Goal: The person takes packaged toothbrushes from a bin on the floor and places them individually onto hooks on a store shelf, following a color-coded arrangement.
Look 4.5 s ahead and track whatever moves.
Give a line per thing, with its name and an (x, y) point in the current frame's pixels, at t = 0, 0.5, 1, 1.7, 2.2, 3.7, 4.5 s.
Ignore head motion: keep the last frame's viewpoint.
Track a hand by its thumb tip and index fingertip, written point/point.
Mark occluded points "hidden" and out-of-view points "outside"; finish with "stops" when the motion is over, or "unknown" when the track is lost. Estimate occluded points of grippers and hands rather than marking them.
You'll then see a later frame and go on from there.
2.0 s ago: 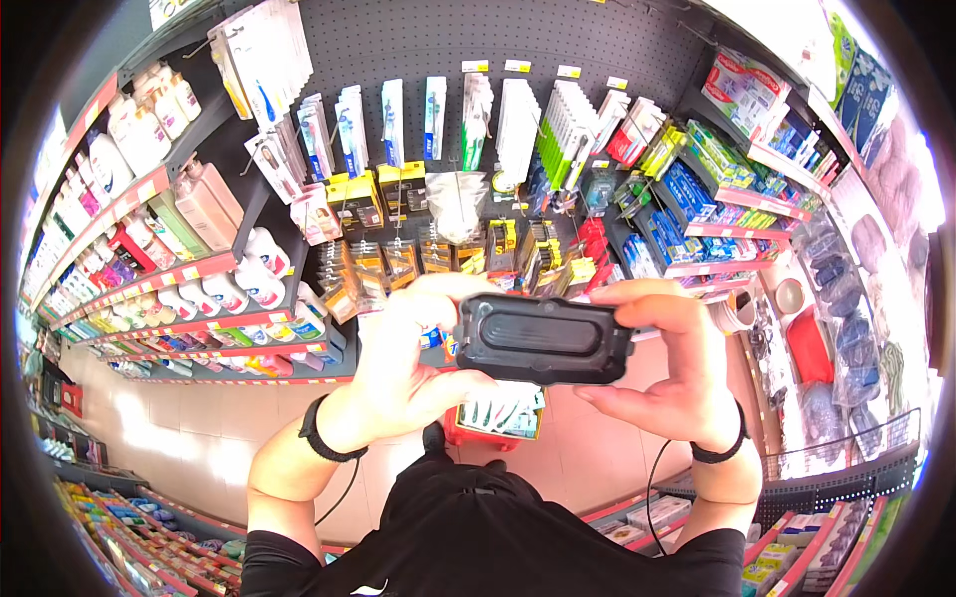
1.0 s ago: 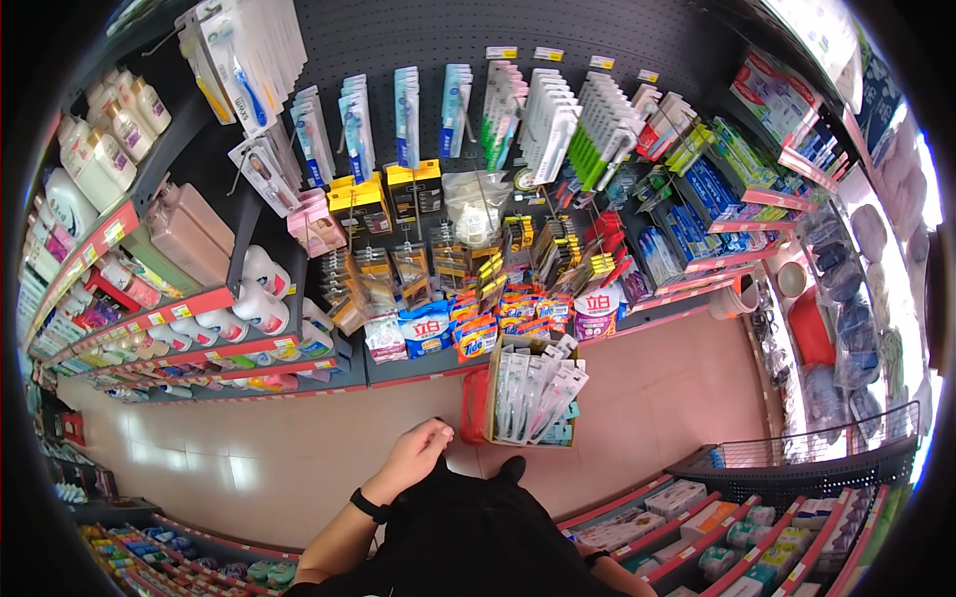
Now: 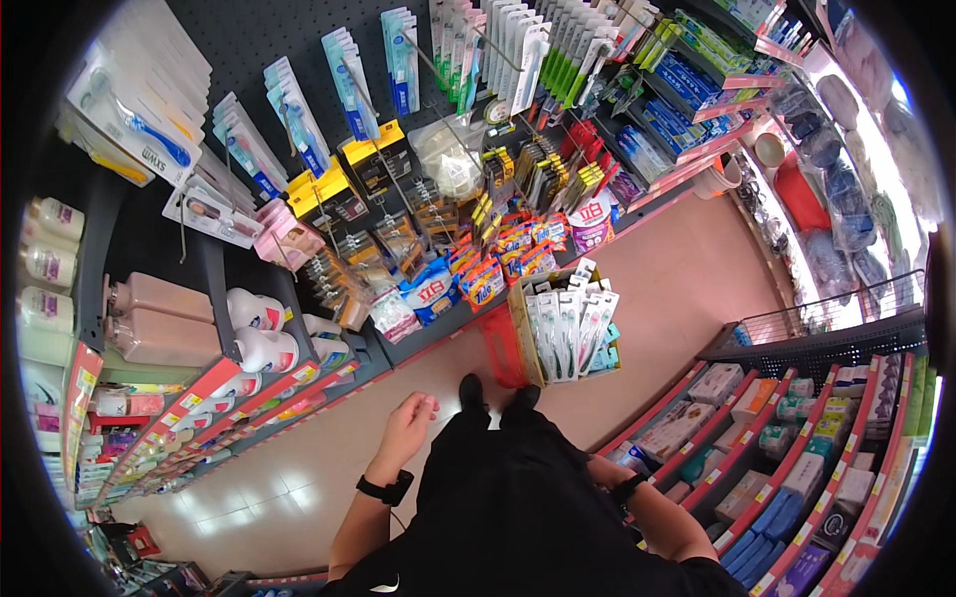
packaged blue toothbrush: (137, 131) (137, 131) (137, 131) (137, 131) (136, 89) (632, 358) (601, 362)
left hand: (429, 396)/(433, 402) (460, 385)/(461, 391) (479, 376)/(478, 381) (201, 197)/(209, 183) (154, 134)/(141, 133) (429, 379)/(423, 383) (418, 398)/(420, 401)
right hand: (572, 465)/(567, 462) (587, 440)/(584, 442) (621, 429)/(625, 426) (538, 248)/(533, 244) (177, 85)/(180, 57) (628, 364)/(630, 362) (604, 371)/(601, 365)

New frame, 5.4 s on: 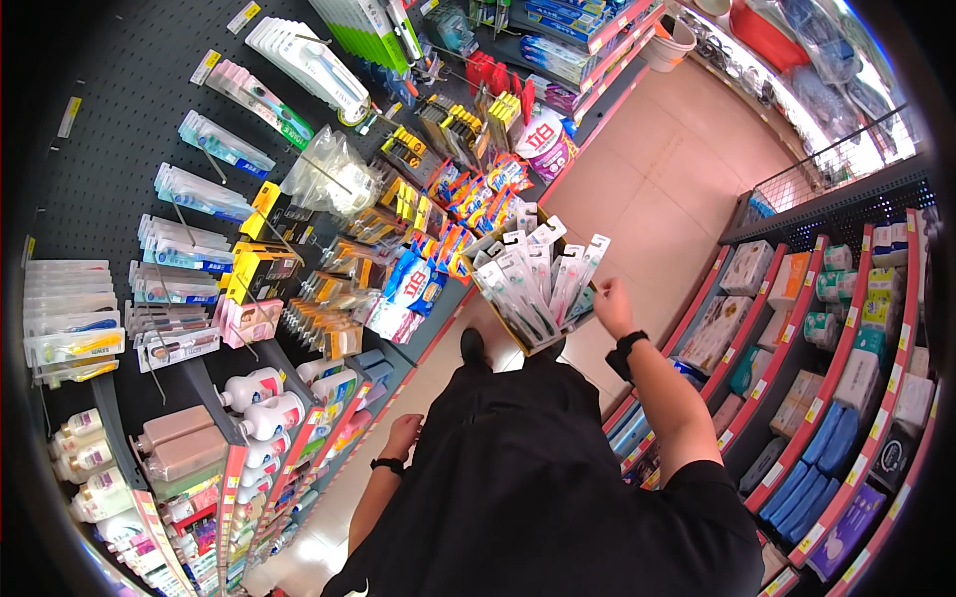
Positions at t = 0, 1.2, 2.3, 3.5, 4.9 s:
packaged yellow toothbrush: hidden hidden (78, 301) (112, 438) hidden
left hand: (421, 413)/(425, 413) (422, 423)/(426, 424) (126, 327)/(105, 329) (181, 423)/(160, 392) (490, 246)/(491, 239)
right hand: (596, 296)/(595, 282) (574, 252)/(584, 238) (105, 315)/(89, 289) (158, 420)/(151, 407) (610, 387)/(610, 374)

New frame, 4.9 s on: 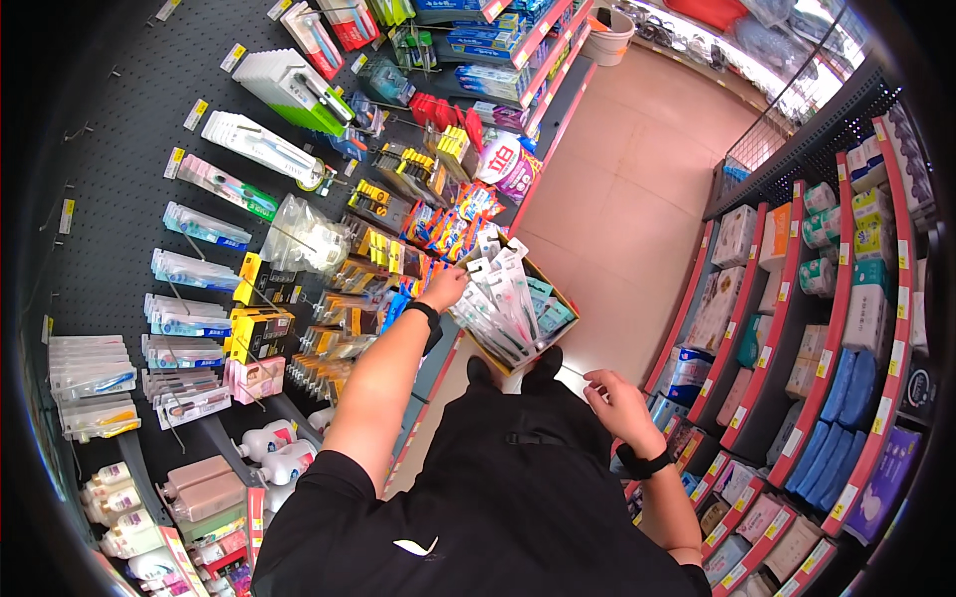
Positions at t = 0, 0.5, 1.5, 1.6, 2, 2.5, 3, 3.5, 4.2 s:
left hand: (465, 274)/(467, 268) (422, 385)/(423, 388) (393, 413)/(399, 416) (393, 416)/(399, 418) (392, 430)/(399, 432) (400, 420)/(406, 422) (411, 433)/(418, 435) (280, 407)/(284, 396) (132, 392)/(121, 390)
right hand: (591, 388)/(590, 375) (571, 348)/(585, 325) (593, 317)/(599, 315) (596, 314)/(602, 313) (606, 291)/(606, 283) (600, 284)/(604, 273) (600, 266)/(606, 259) (491, 251)/(486, 249) (163, 370)/(141, 362)

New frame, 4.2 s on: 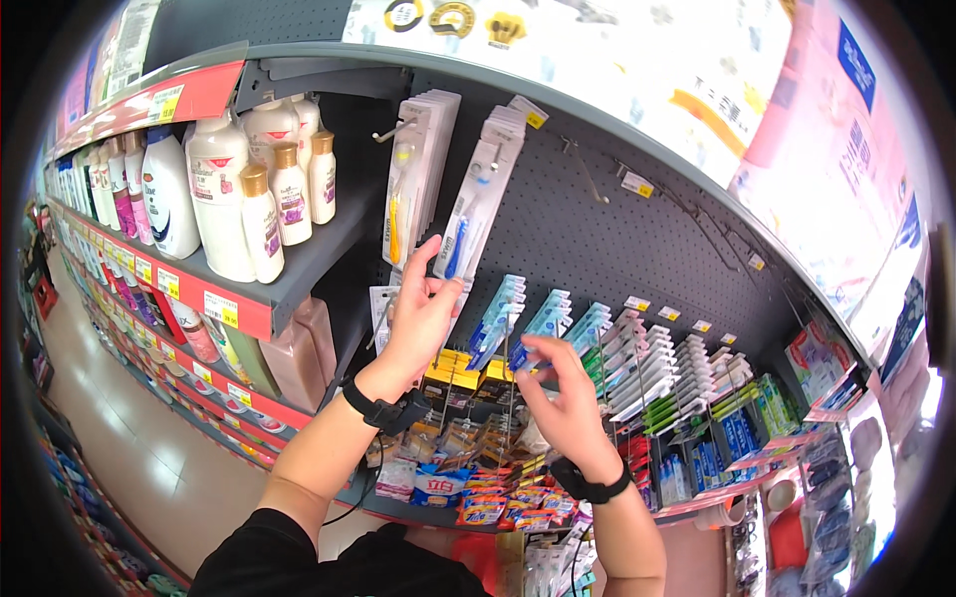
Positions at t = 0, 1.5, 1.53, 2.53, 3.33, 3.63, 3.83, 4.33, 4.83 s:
packaged blue toothbrush: (471, 212) (519, 539) (520, 548) outside outside outside (534, 590) hidden hidden
left hand: (462, 282)/(443, 238) (481, 541)/(478, 535) (482, 548)/(479, 542) (395, 534)/(392, 528) (368, 525)/(361, 526) (369, 525)/(365, 527) (379, 520)/(375, 521) (445, 449)/(450, 448) (449, 280)/(439, 232)
right hand: (525, 372)/(531, 336) (506, 551)/(515, 539) (510, 559)/(522, 546) outside outside outside outside (519, 550)/(521, 549) (493, 305)/(507, 271)

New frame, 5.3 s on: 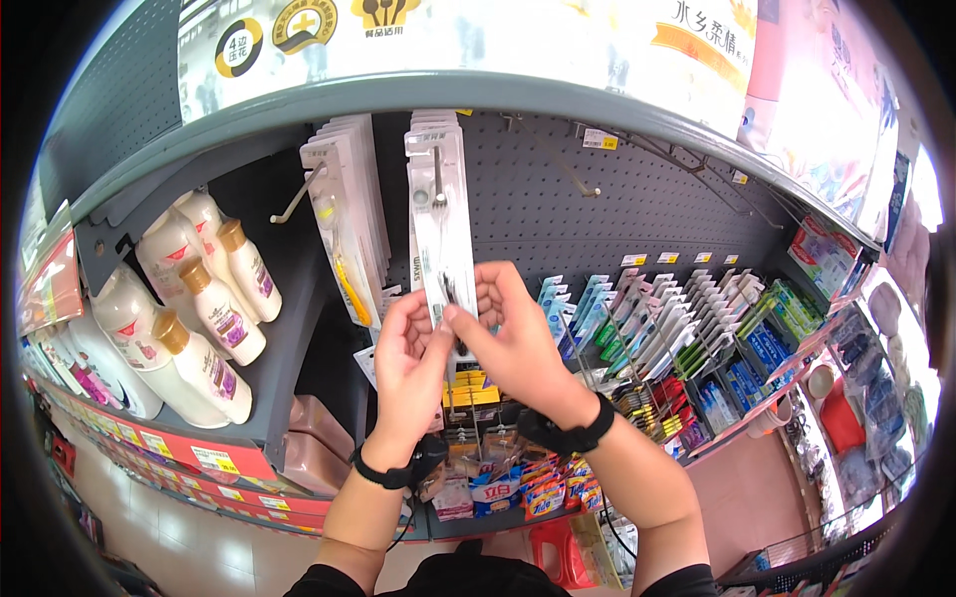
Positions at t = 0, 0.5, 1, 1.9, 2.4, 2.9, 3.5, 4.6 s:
packaged black toothbrush: (444, 246) (478, 440) (571, 537) (628, 579) (625, 569) (641, 569) (641, 567) (630, 559)
left hand: (450, 325)/(438, 288) (492, 489)/(488, 440) (556, 541)/(556, 537) (620, 577)/(630, 574) (616, 564)/(626, 563) (633, 560)/(636, 560) (629, 561)/(626, 559) (618, 564)/(621, 556)
right hand: (450, 308)/(464, 279) (512, 499)/(521, 466) (571, 569)/(579, 548) (615, 581)/(620, 568) (617, 574)/(622, 563) (632, 572)/(638, 562) (633, 571)/(638, 567) (626, 569)/(625, 567)

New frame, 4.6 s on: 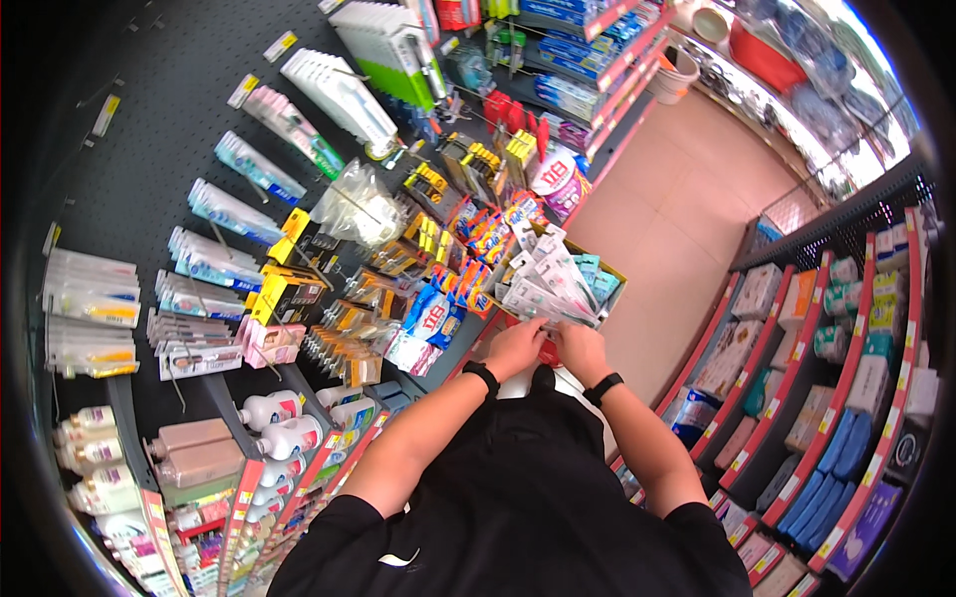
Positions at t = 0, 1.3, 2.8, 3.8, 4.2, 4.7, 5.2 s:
packaged yellow toothbrush: (94, 307) (94, 307) (93, 311) (91, 379) (92, 421) (277, 337) (442, 313)
left hand: (542, 332)/(543, 319) (227, 394)/(214, 379) (135, 356)/(107, 355) (161, 397)/(145, 386) (166, 438)/(146, 417) (325, 398)/(314, 382) (435, 358)/(430, 341)
right hand: (559, 332)/(560, 328) (455, 275)/(454, 269) (110, 291)/(113, 280) (134, 385)/(124, 367) (140, 420)/(130, 411) (313, 371)/(299, 353) (450, 311)/(449, 297)

